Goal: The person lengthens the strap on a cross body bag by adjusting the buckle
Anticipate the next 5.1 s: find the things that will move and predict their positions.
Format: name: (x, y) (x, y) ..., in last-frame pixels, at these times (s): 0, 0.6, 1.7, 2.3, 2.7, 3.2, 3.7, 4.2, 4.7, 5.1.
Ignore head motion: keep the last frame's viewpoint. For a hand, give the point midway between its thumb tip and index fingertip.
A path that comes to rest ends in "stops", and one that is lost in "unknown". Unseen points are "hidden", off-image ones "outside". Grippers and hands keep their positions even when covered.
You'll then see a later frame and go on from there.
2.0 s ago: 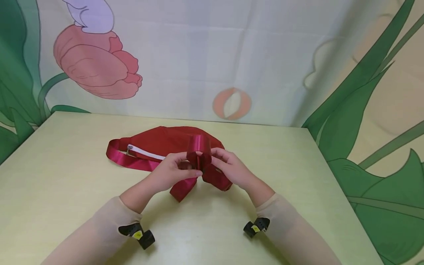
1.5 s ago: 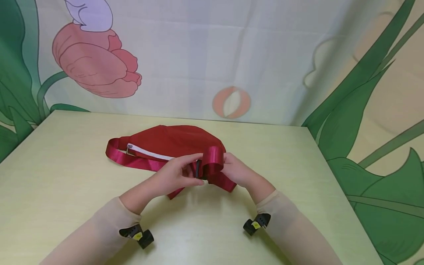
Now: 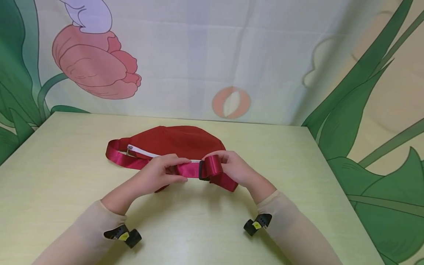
left hand: (192, 170) (202, 169) (196, 170) (195, 170) (199, 169) (192, 169) (197, 169) (199, 171) (192, 173) (171, 174)

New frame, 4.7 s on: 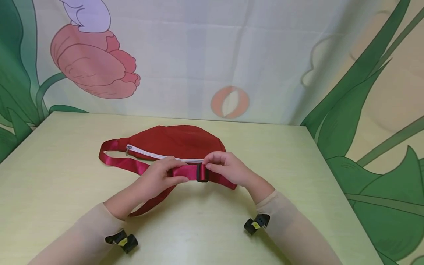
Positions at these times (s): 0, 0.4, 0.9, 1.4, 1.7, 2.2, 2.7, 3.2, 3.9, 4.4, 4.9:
left hand: (191, 173) (170, 174) (141, 157) (203, 170) (198, 167) (202, 168) (205, 169) (204, 169) (206, 168) stops
right hand: (205, 164) (211, 161) (212, 159) (206, 162) (217, 170) (214, 165) (206, 165) (207, 166) (209, 165) stops

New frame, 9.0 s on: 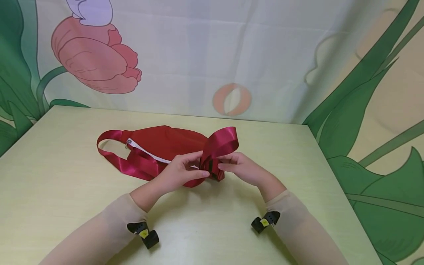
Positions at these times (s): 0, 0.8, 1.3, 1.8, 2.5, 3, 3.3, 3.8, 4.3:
left hand: (212, 162) (211, 164) (210, 161) (212, 165) (203, 169) (195, 165) (202, 164) (201, 162) (208, 166)

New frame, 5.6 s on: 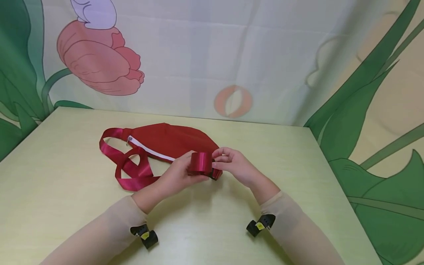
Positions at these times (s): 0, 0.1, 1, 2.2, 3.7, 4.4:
left hand: (209, 168) (209, 167) (208, 166) (200, 162) (179, 158) (161, 164)
right hand: (212, 158) (211, 159) (211, 155) (215, 152) (221, 154) (223, 160)

